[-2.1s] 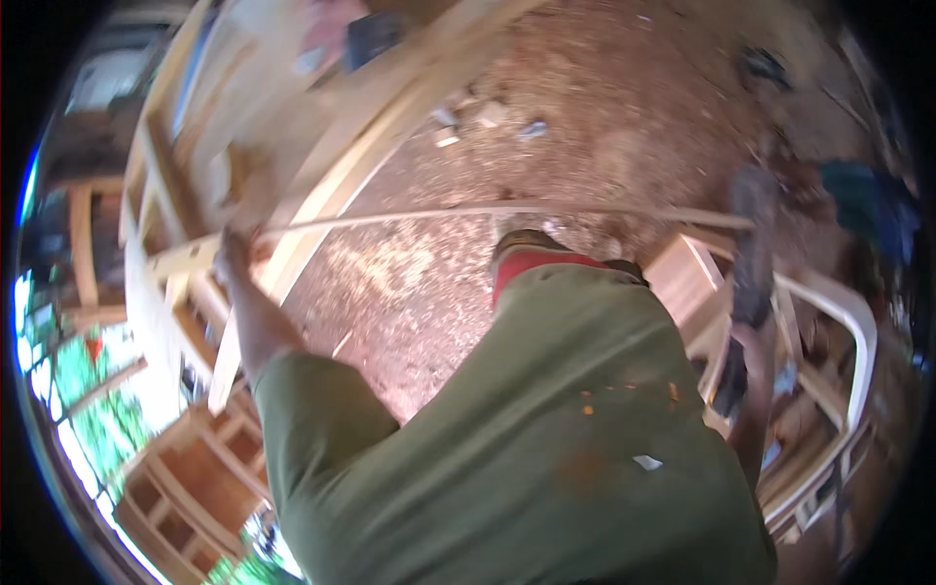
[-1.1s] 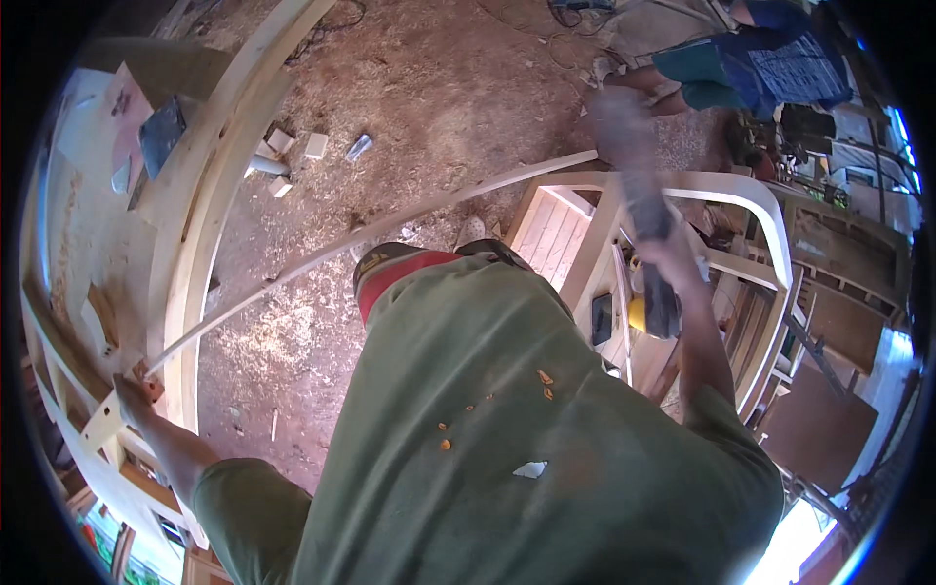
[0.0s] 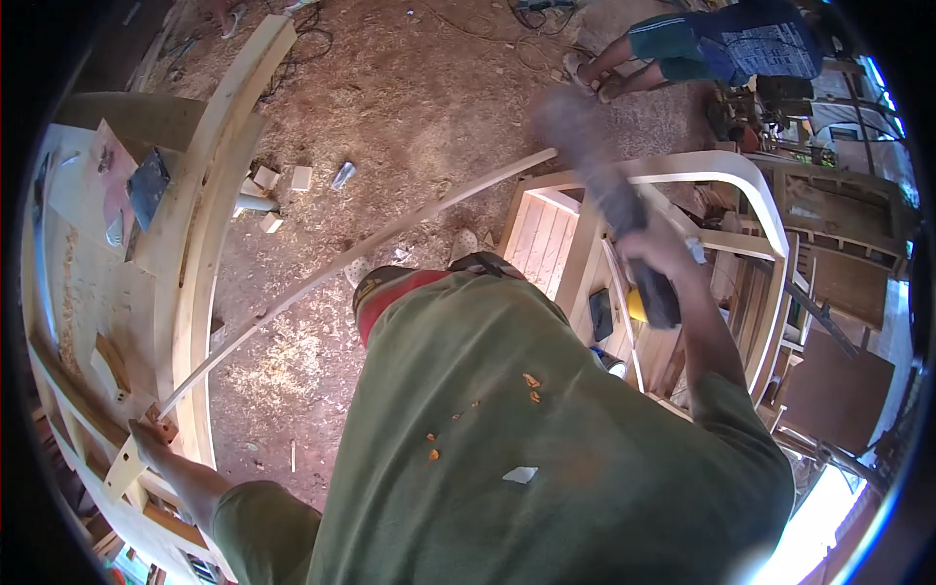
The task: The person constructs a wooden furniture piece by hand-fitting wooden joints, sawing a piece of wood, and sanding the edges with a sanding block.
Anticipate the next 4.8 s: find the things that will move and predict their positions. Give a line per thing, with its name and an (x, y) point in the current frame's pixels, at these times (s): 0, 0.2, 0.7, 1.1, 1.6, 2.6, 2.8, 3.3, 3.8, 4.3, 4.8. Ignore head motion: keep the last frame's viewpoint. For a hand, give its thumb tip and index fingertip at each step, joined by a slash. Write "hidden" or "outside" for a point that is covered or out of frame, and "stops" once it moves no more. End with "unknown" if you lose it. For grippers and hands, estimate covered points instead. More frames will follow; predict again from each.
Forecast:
dark wooden club mallet: (614, 202) (615, 217) (601, 218) (603, 198) (584, 207) (605, 181) (580, 189) (660, 182) (575, 204) (613, 199) (578, 278)
long thin wooden stick: (354, 253) (354, 253) (354, 253) (354, 253) (317, 268) (373, 226) stops
tapered wooden leg with mortise holes: (135, 456) (133, 458) (135, 458) (138, 464) (138, 464) (135, 465) (136, 466) (135, 466) (136, 474) (135, 471) (154, 421)
left hand: (127, 418)/(142, 420) (127, 422)/(143, 422) (128, 416)/(146, 426) (180, 309)/(164, 286) (408, 224)/(384, 229) (133, 433)/(140, 426) (129, 432)/(135, 430) (129, 431)/(134, 432) (129, 422)/(134, 425) (134, 417)/(137, 420) (164, 339)/(163, 343)
right hand: (631, 235)/(630, 207) (621, 256)/(614, 218) (610, 258)/(604, 226) (600, 236)/(605, 203) (586, 248)/(585, 206) (597, 225)/(602, 204) (586, 237)/(594, 214) (634, 196)/(636, 192) (589, 249)/(598, 215) (621, 234)/(622, 210) (570, 298)/(575, 293)

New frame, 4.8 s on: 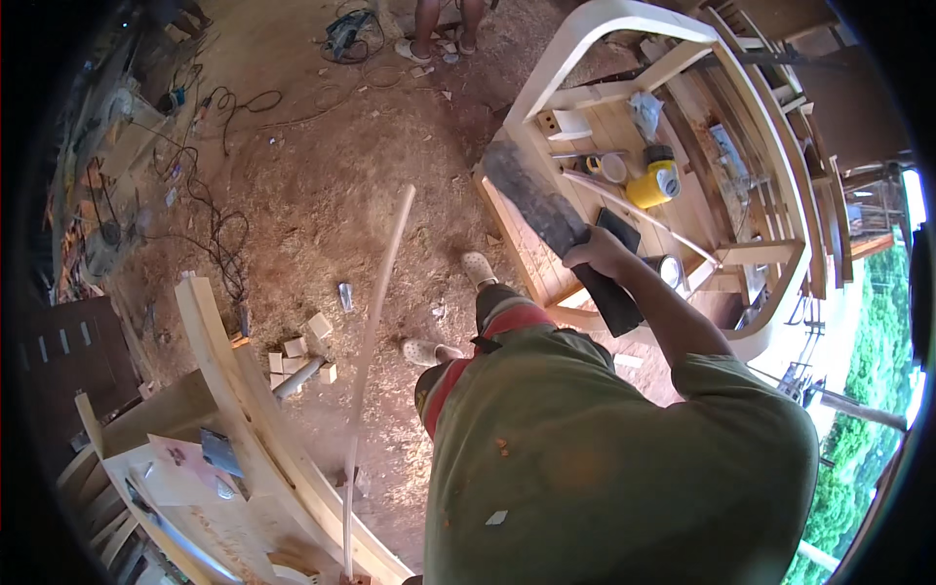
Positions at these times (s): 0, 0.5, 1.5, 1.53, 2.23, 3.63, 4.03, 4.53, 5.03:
dark wooden club mallet: (563, 234) (611, 146) hidden hidden (569, 411) hidden hidden hidden hidden
long thin wooden stick: (366, 351) (366, 351) (366, 351) (366, 351) (367, 413) (366, 439) (363, 449) (363, 446) (363, 441)
tapered wooden leg with mortise holes: (351, 578) outside outside outside outside (358, 584) stops
left hand: (317, 520)/(320, 521) (391, 504)/(394, 503) (420, 524)/(420, 529) (409, 539)/(405, 543) (385, 558)/(352, 558) (345, 567)/(347, 568) stops
right hand: (567, 260)/(572, 246) (599, 153)/(607, 157) (532, 123)/(537, 127) (524, 131)/(529, 134) (414, 490)/(401, 485) (392, 547)/(367, 545) (400, 546)/(371, 543) (405, 560)/(368, 543) (404, 543)/(379, 544)

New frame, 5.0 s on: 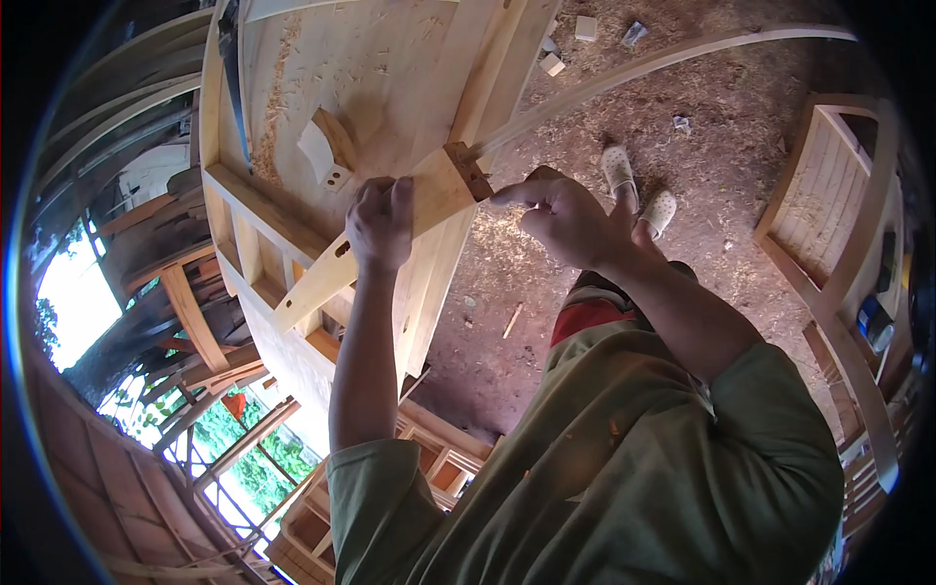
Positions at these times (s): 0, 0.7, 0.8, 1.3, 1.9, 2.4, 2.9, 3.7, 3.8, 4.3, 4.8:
long thin wooden stick: (658, 60) (649, 66) (654, 62) (656, 61) (652, 68) (651, 70) (660, 63) (696, 44) stops
left hand: (404, 180)/(396, 190) (408, 182)/(396, 189) (406, 181)/(396, 188) (403, 182)/(395, 190) (405, 184)/(397, 192) (406, 185)/(398, 193) (405, 182)/(395, 190) (414, 174)/(400, 183) stops
right hand: (525, 219)/(492, 188) (492, 247)/(467, 175) (492, 247)/(474, 180) (506, 252)/(486, 180) (494, 255)/(488, 175) (515, 255)/(487, 174) (535, 221)/(516, 170) (425, 120)/(455, 154) (421, 118)/(458, 138) (441, 137)/(516, 162) (466, 162)/(477, 160)

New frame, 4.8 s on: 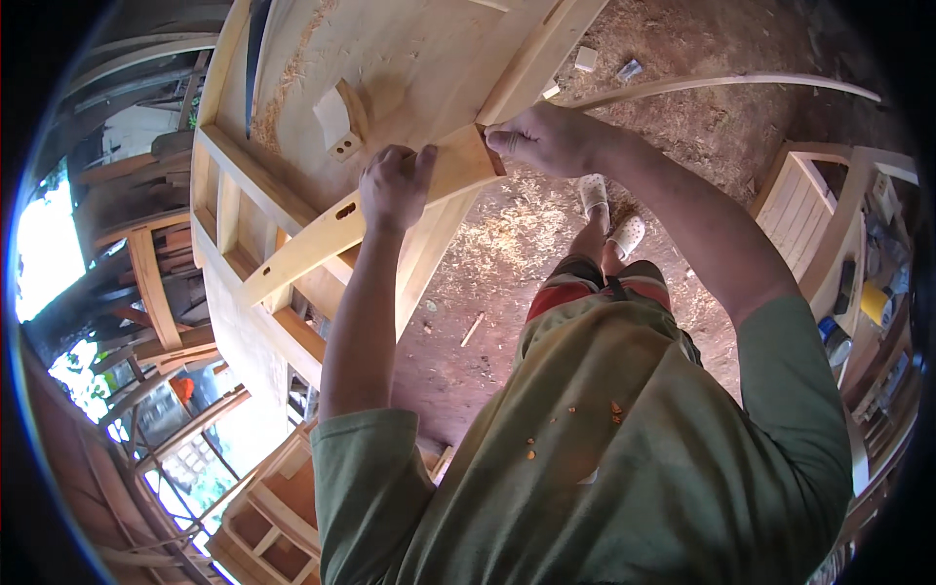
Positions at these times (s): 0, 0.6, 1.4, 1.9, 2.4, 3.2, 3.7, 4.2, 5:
long thin wooden stick: (687, 82) (669, 86) (673, 87) (665, 90) (667, 89) (667, 88) (661, 88) stops
right hand: (491, 141)/(494, 145) (515, 191)/(491, 155) (527, 208)/(510, 170) (516, 216)/(495, 161) (528, 200)/(500, 157) (519, 191)/(499, 148) (526, 179)/(494, 146) (522, 188)/(507, 177) (532, 195)/(508, 163)

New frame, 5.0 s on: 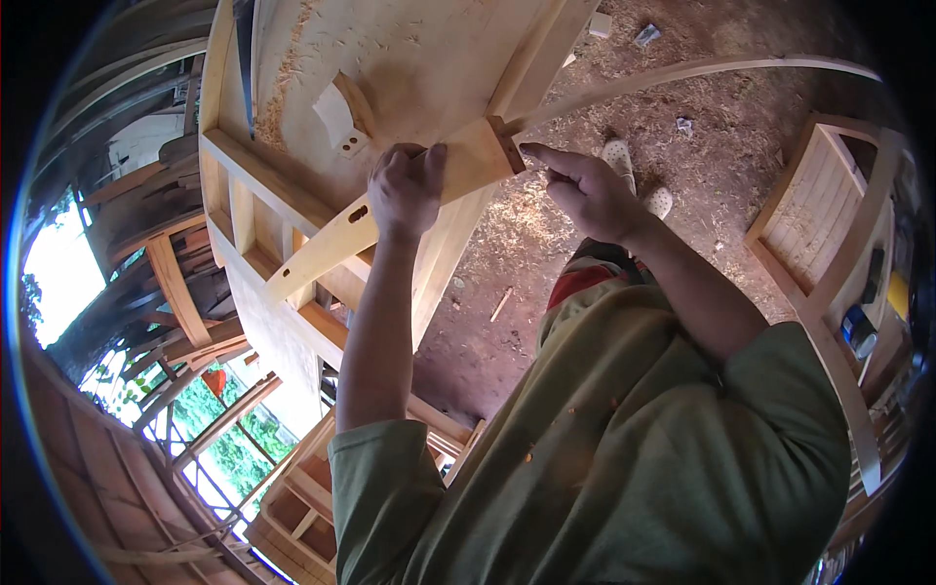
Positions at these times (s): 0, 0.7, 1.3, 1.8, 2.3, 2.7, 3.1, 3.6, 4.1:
long thin wooden stick: (687, 69) (700, 62) (713, 91) (746, 96) (740, 67) (789, 63) (786, 58) outside outside
tapered wooden leg with mortise holes: (388, 206) (385, 202) (406, 224) (424, 239) (410, 228) (394, 194) (384, 188) (344, 133) (403, 79)
left hand: (439, 150)/(424, 164) (431, 146)/(421, 152) (442, 157)/(429, 160) (442, 141)/(427, 152) (423, 111)/(416, 116) (693, 92)/(700, 101) (696, 46)/(722, 52) outside outside
right hand: (555, 188)/(527, 153) (541, 207)/(522, 145) (540, 177)/(522, 153) (524, 166)/(533, 139) (652, 20)/(675, 40) (809, 18)/(811, 25) unknown

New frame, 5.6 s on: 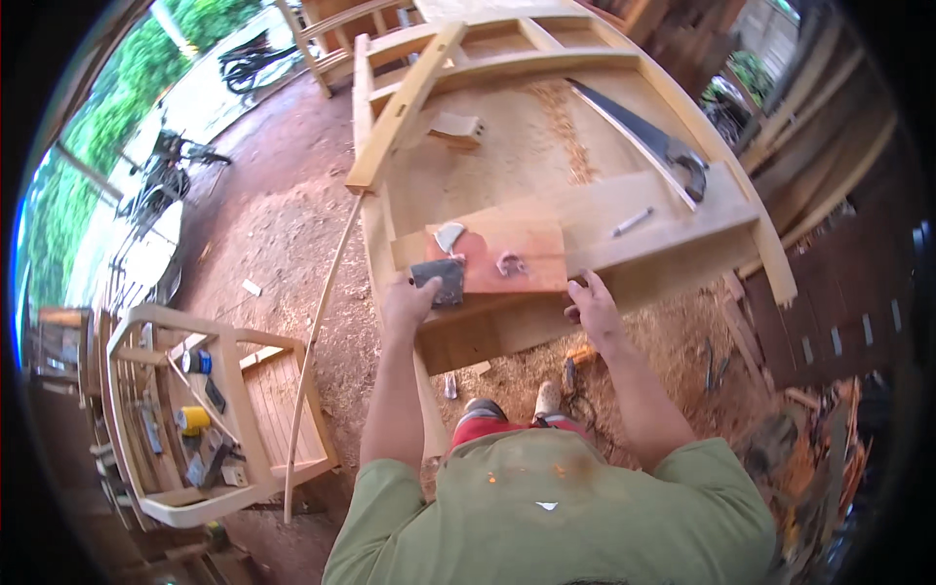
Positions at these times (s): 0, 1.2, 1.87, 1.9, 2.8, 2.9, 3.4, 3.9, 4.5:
long thin wooden stick: (310, 351) (310, 351) (310, 351) (310, 351) (373, 454) (384, 466) (377, 476) (363, 490) (363, 490)
tapered wooden leg with mortise holes: (405, 102) (405, 102) (405, 102) (405, 102) (412, 201) (417, 214) (417, 214) (408, 209) (407, 209)
dark square putty scraper: (437, 282) (495, 234) (548, 228) stops
pink-stained putty mixing board: (497, 257) (582, 217) stops
silver marker pen: (632, 222) (630, 230) (664, 223) stops
handsaw with dark handle: (646, 136) (646, 136) (662, 135) (663, 130) (521, 176) (490, 218) (443, 362) (449, 379) (460, 377)
left hand: (436, 277)/(420, 278) (492, 248)/(478, 244) (426, 219)/(408, 221) (394, 220)/(379, 219) (385, 362)/(392, 383) (394, 379)/(403, 399) (371, 357)/(385, 375) (384, 363)/(378, 372) (378, 356)/(374, 379)
right hand: (571, 285)/(573, 274) (641, 234)/(634, 226) (701, 178)/(702, 179) (705, 174)/(706, 176) (612, 283)/(592, 287) (584, 311)/(568, 295) (534, 394)/(512, 355) (535, 416)/(510, 372) (545, 411)/(521, 371)

